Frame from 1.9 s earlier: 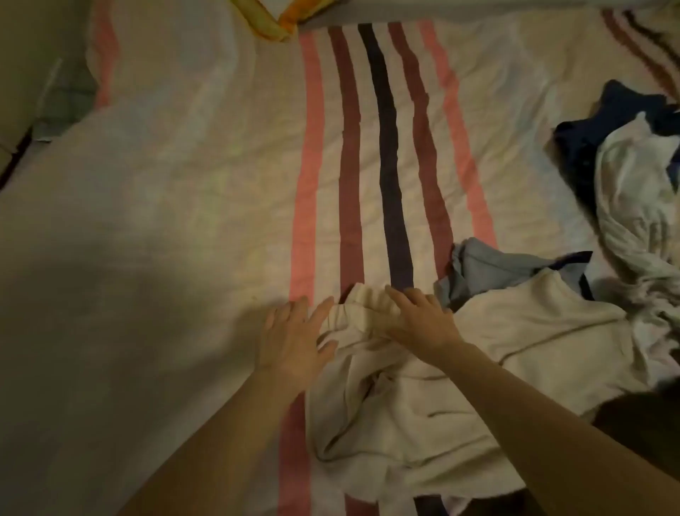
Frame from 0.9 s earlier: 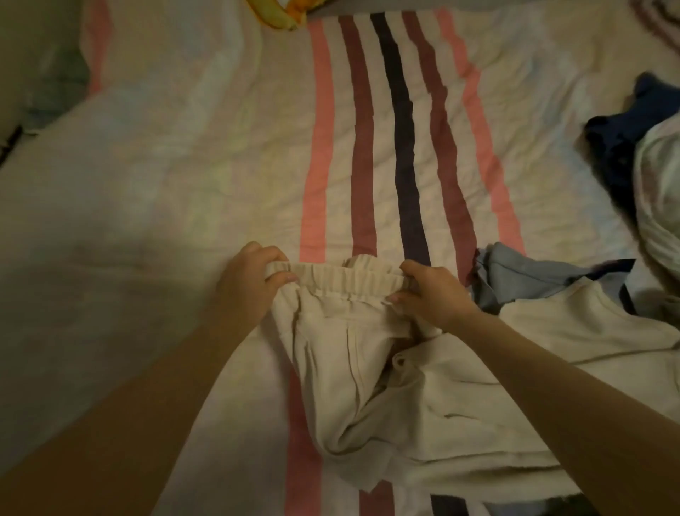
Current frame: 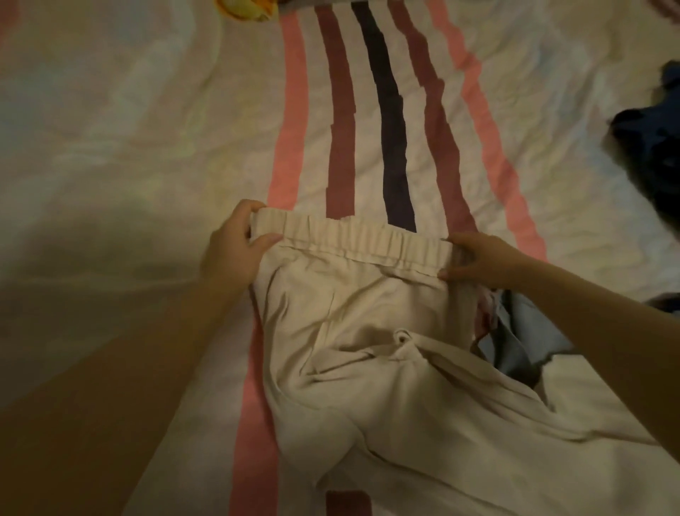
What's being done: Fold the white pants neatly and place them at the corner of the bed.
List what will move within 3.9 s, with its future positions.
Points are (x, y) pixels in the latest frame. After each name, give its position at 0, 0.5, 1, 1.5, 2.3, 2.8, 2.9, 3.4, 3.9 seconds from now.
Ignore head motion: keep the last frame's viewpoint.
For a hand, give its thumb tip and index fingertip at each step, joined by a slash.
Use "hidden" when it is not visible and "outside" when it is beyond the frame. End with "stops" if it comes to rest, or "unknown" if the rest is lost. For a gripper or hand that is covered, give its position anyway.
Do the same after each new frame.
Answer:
white drawstring pants: (425, 399) (409, 339) (419, 338) hidden hidden hidden hidden hidden (272, 348)
left hand: (278, 233)/(266, 213) (292, 173)/(271, 163) (301, 178)/(288, 151) unknown
right hand: (434, 274)/(438, 248) (448, 188)/(452, 185) (465, 216)/(456, 183) unknown

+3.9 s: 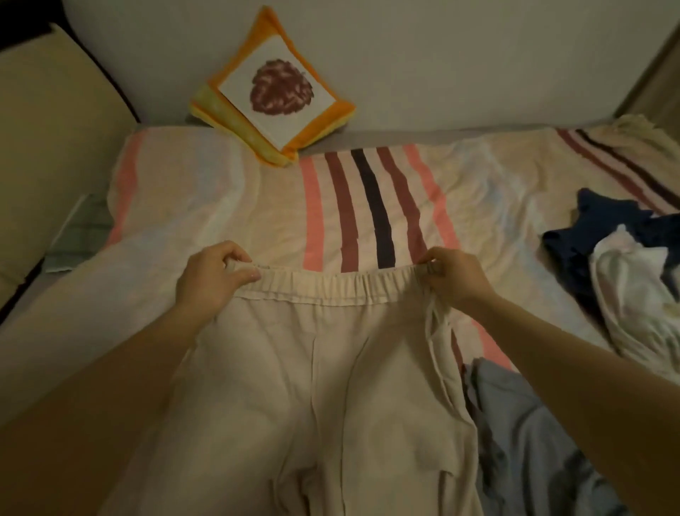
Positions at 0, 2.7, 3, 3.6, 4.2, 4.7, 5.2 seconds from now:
white drawstring pants: (324, 420) (380, 444) (391, 448) (388, 464) outside outside outside
right hand: (427, 271)/(416, 266) (402, 303)/(399, 295) (428, 330)/(418, 321) (424, 400)/(416, 369) outside/(413, 481) outside outside

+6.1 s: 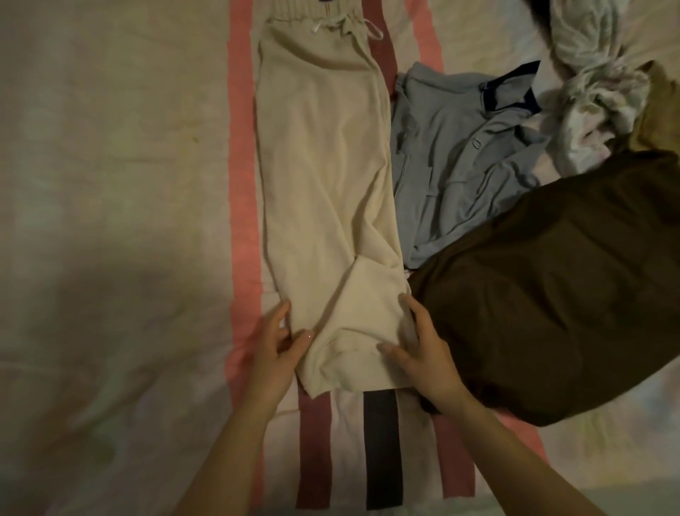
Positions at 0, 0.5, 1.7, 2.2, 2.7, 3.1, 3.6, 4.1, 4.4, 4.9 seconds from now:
white drawstring pants: (329, 202) (325, 206) (325, 228) (351, 239) (351, 239) (348, 226) (348, 225) (345, 214) (344, 243) (356, 283)
left hand: (310, 332)/(292, 301) (331, 342)/(283, 292) (286, 403)/(278, 347) (288, 243)/(263, 178) (302, 112)/(286, 65) (296, 53)/(278, 11) (296, 21)/outside outside (276, 46)/(281, 43) (296, 204)/(295, 181)
right hand: (379, 341)/(402, 291) (390, 331)/(390, 296) (384, 388)/(384, 345) (345, 223)/(359, 170) (341, 93)/(351, 53) (339, 36)/(348, 2) (330, 17)/outside outside (349, 44)/(346, 32) (360, 200)/(359, 183)

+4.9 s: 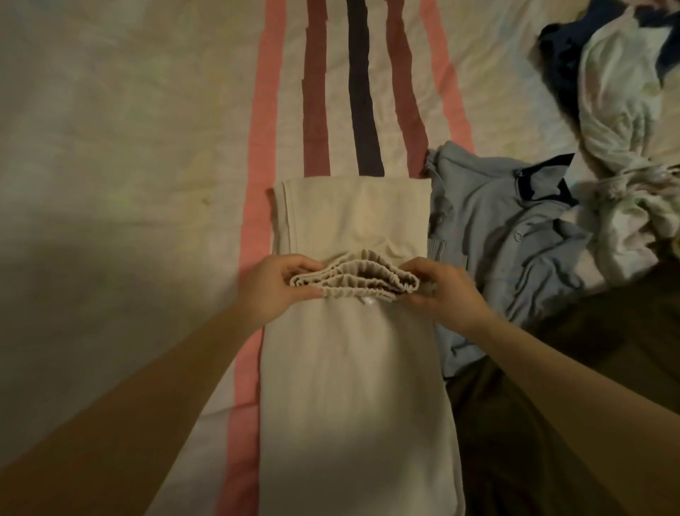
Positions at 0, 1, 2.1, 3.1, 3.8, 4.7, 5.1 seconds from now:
white drawstring pants: (356, 346) (351, 326) (354, 367) (358, 383) (352, 385) (356, 402) (348, 395)
left hand: (321, 296)/(322, 268) (331, 209)/(316, 162) (318, 276)/(322, 259) outside (335, 507)/(324, 408) (323, 514)/(311, 425) outside/(268, 500)
right hand: (396, 297)/(396, 276) (383, 206)/(392, 168) (424, 295)/(407, 262) outside (369, 507)/(364, 407) (387, 503)/(394, 422) outside/(488, 499)

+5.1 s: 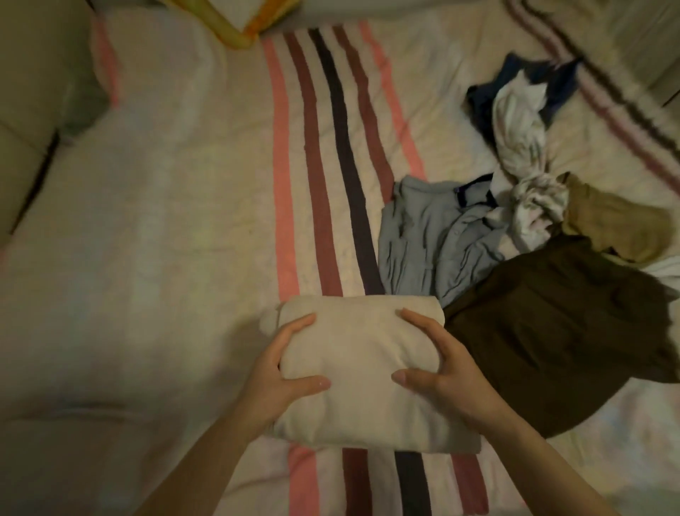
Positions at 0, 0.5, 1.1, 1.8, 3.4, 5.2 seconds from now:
white drawstring pants: (361, 372) outside hidden hidden outside outside
left hand: (331, 387)/(318, 321) (679, 331)/outside unknown
right hand: (392, 372)/(398, 313) outside unknown

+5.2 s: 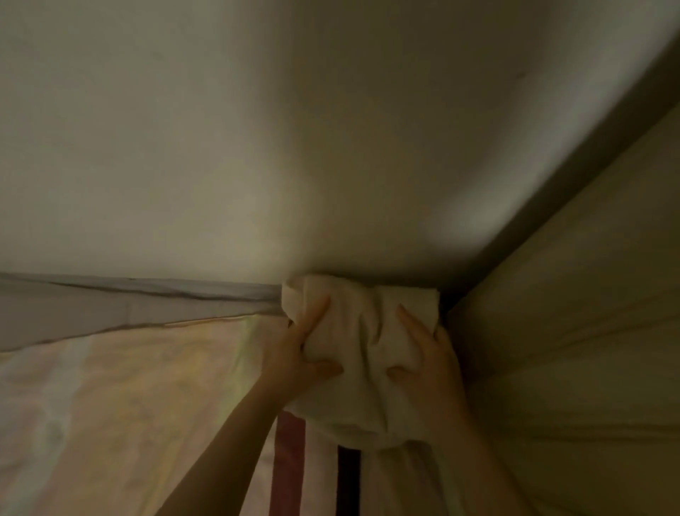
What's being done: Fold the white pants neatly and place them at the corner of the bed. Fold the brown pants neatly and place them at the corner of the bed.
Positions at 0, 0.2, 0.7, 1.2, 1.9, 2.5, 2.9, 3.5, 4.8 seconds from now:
white drawstring pants: (361, 360) (363, 364) (363, 368) (370, 345) stops
left hand: (346, 364)/(320, 294) (334, 373)/(324, 313) (339, 386)/(319, 325) (211, 505)/(169, 433) unknown
right hand: (388, 365)/(399, 304) (391, 370)/(411, 318) (391, 381)/(408, 327) (284, 477)/(285, 391) unknown

